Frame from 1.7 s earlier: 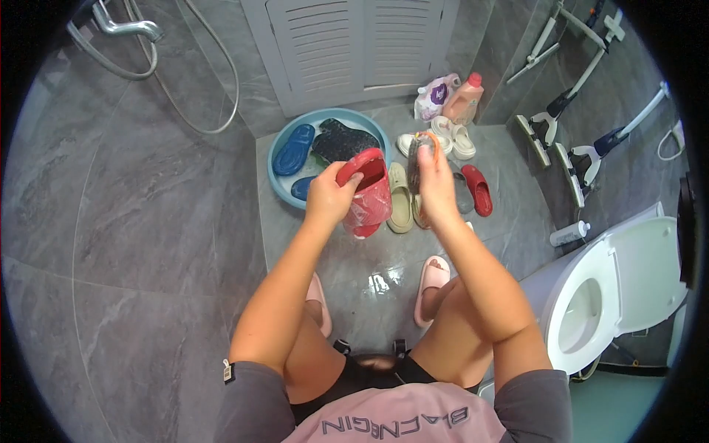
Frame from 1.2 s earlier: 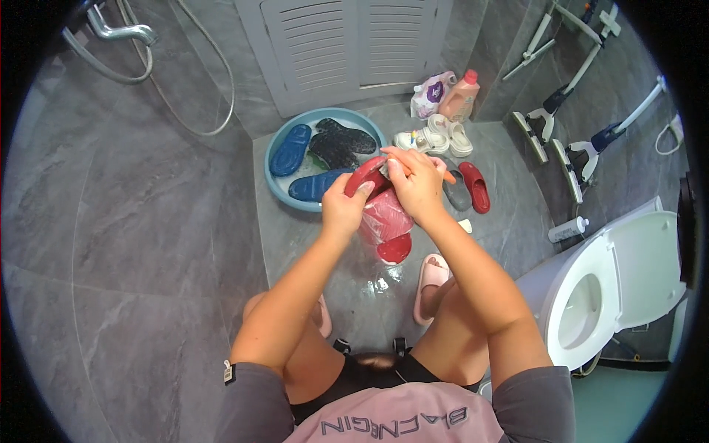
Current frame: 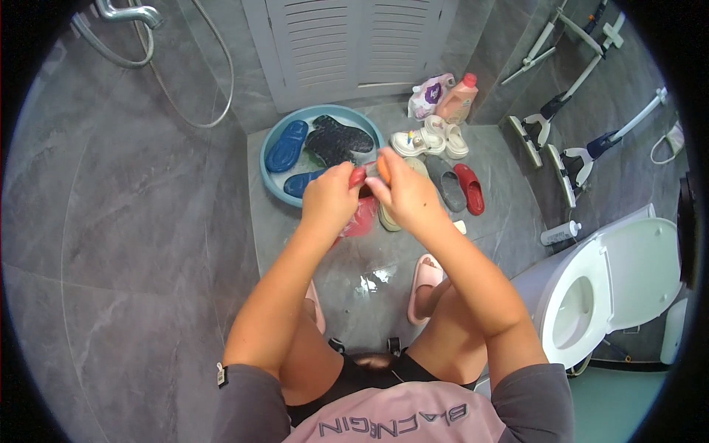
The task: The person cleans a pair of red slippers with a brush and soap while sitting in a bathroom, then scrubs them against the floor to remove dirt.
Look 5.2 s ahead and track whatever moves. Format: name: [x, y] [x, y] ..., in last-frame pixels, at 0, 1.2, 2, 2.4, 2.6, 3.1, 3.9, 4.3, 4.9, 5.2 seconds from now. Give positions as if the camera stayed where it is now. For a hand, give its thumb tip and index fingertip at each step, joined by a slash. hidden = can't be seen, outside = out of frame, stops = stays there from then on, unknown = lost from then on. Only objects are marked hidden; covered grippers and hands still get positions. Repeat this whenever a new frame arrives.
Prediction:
red slipper: [359, 213] [365, 221] [367, 191] [370, 176] [375, 183] [367, 186] [366, 173] [367, 181] [370, 177] [364, 168]
orange scrub brush: [383, 171] [404, 182] [435, 195] [439, 188] [407, 149] [387, 149] [421, 143] [401, 152] [399, 147] [396, 144]
left hand: [361, 183]/[352, 177] [369, 205]/[371, 189] [351, 196]/[341, 165] [344, 193]/[341, 172] [353, 191]/[353, 172] [350, 191]/[349, 174] [342, 180]/[343, 161] [344, 183]/[347, 165] [349, 186]/[349, 182] [339, 179]/[336, 161]
right hand: [374, 174]/[387, 147] [390, 203]/[389, 157] [420, 151]/[432, 136] [433, 140]/[436, 130] [397, 155]/[410, 122] [381, 163]/[387, 131] [419, 151]/[422, 124] [403, 168]/[406, 131] [405, 168]/[398, 139] [401, 166]/[394, 137]

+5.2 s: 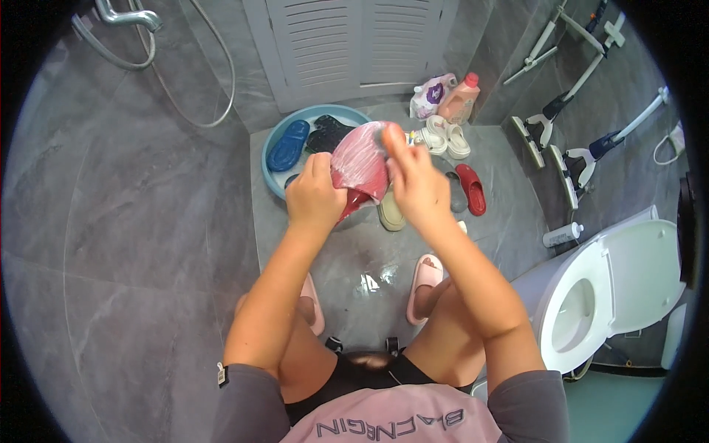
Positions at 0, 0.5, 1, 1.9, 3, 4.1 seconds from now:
red slipper: [358, 168] [342, 169] [338, 171] [372, 202] [336, 175] [322, 162]
orange scrub brush: [389, 144] [375, 151] [361, 174] [402, 140] [358, 216] [349, 211]
left hand: [333, 179]/[330, 161] [312, 178]/[310, 141] [314, 165]/[319, 154] [349, 190]/[352, 169] [320, 163]/[320, 160] [309, 165]/[322, 165]
right hand: [395, 166]/[387, 137] [382, 175]/[374, 139] [371, 197]/[356, 167] [403, 170]/[403, 132] [366, 231]/[339, 211] [355, 232]/[333, 207]

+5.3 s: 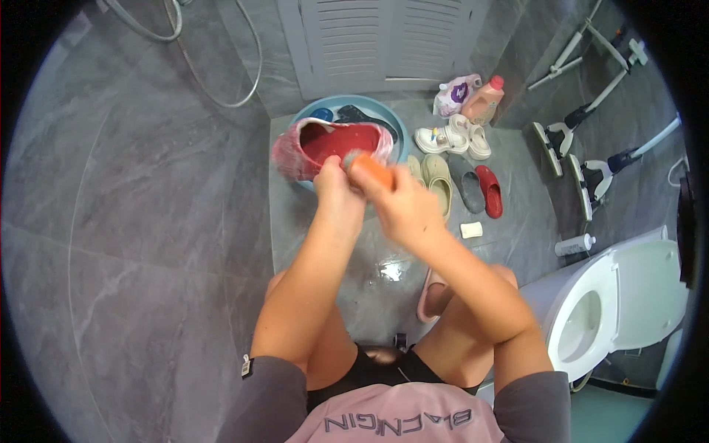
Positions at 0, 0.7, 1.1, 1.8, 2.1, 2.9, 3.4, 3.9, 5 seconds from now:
red slipper: [330, 146] [345, 135] [348, 110] [383, 126] [377, 133] [385, 148] [383, 152] [389, 166] [400, 166]
orange scrub brush: [373, 174] [423, 201] [422, 208] [400, 196] [386, 218] [397, 234] [390, 228] [430, 148] [434, 208]
left hand: [337, 156]/[341, 146] [352, 148]/[340, 132] [362, 134]/[367, 113] [348, 118]/[388, 133] [361, 123]/[388, 138] [362, 136]/[376, 158] [363, 144]/[364, 167] [384, 182]/[382, 170] [391, 196]/[383, 175]
right hand: [384, 192]/[361, 162] [409, 161]/[414, 158] [413, 169]/[414, 165] [381, 219]/[396, 150] [381, 233]/[377, 173] [382, 236]/[370, 197] [376, 229]/[362, 192] [420, 167]/[422, 130] [411, 186]/[415, 183]

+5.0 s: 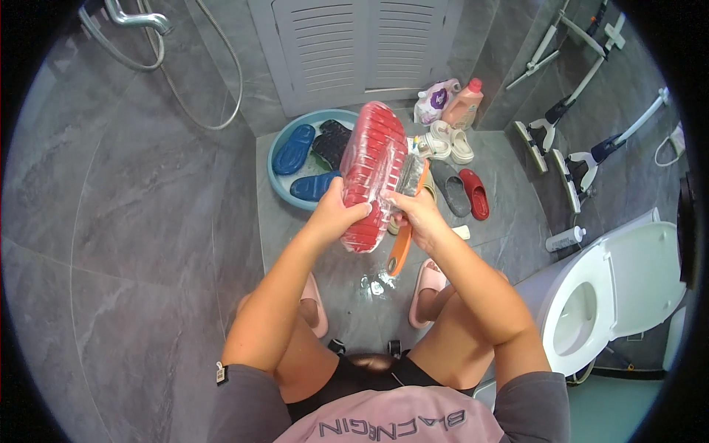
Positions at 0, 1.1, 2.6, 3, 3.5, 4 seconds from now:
red slipper: [372, 175] [344, 212] [357, 213] [326, 197] [314, 194] [350, 147]
orange scrub brush: [408, 213] [363, 181] [375, 161] [348, 188] [390, 212] [396, 200]
left hand: [365, 204]/[357, 185] [335, 160]/[335, 184] [332, 176]/[340, 178] [304, 157]/[314, 155] [259, 154]/[279, 140] [328, 147]/[349, 146]
right hand: [383, 193]/[388, 191] [352, 193]/[372, 147] [366, 179]/[373, 140] [353, 205]/[358, 160] [357, 211]/[365, 181] [373, 183]/[376, 168]

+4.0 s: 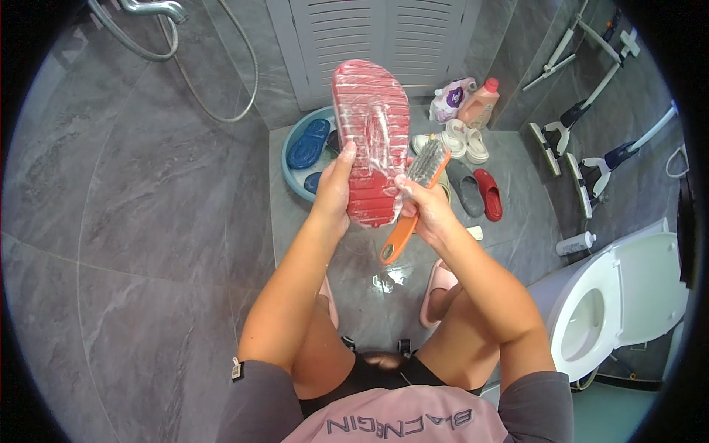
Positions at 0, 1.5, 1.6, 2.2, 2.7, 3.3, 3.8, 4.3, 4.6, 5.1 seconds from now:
red slipper: [372, 144] [342, 191] [345, 190] [330, 184] [338, 178] [342, 191] [353, 203] [347, 201] [336, 188] [320, 184]
orange scrub brush: [417, 199] [360, 172] [364, 168] [350, 191] [345, 239] [395, 145] [425, 135] [384, 165] [360, 188] [348, 220]
left hand: [351, 143]/[371, 143] [333, 152]/[359, 145] [330, 152]/[356, 145] [310, 159]/[333, 148] [315, 153]/[346, 142] [325, 157]/[359, 151] [339, 169]/[370, 160] [334, 164]/[351, 159] [321, 158]/[336, 156] [299, 164]/[312, 162]
right hand: [394, 181]/[397, 166] [356, 202]/[357, 160] [355, 197]/[359, 156] [356, 223]/[349, 176] [352, 247]/[338, 201] [393, 177]/[396, 135] [413, 151]/[427, 112] [378, 191]/[384, 148] [359, 219]/[355, 171] [357, 235]/[346, 189]

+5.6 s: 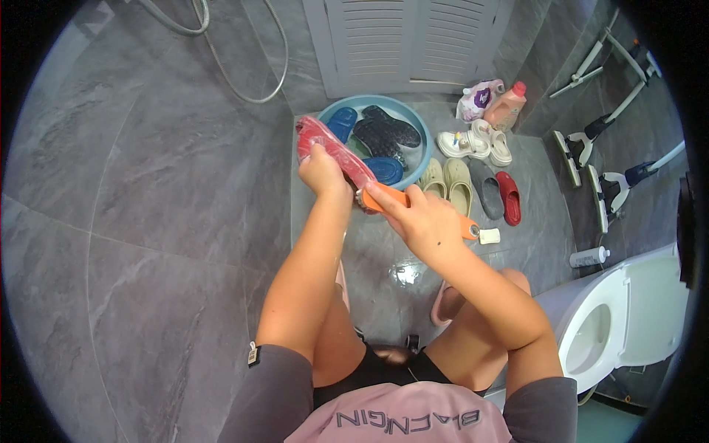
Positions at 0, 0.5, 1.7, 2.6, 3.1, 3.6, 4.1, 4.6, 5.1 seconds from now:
red slipper: [336, 153] [340, 155] [357, 123] [364, 128] [395, 142] [345, 127] [377, 138] [379, 130] [342, 119]
orange scrub brush: [404, 207] [446, 203] [427, 215] [403, 183] [417, 165] [381, 153] [405, 145] [405, 134] [381, 154]
left hand: [317, 141]/[326, 142] [318, 138]/[327, 145] [341, 121]/[372, 106] [364, 135]/[375, 124] [387, 145]/[409, 137] [344, 133]/[359, 121] [380, 135]/[384, 123] [375, 139]/[400, 132] [349, 130]/[367, 119]
right hand: [395, 213]/[372, 185] [424, 182]/[440, 156] [413, 193]/[410, 170] [403, 199]/[400, 171] [416, 185]/[420, 139] [394, 196]/[391, 159] [404, 159]/[404, 134] [410, 160]/[401, 148] [400, 191]/[402, 158]

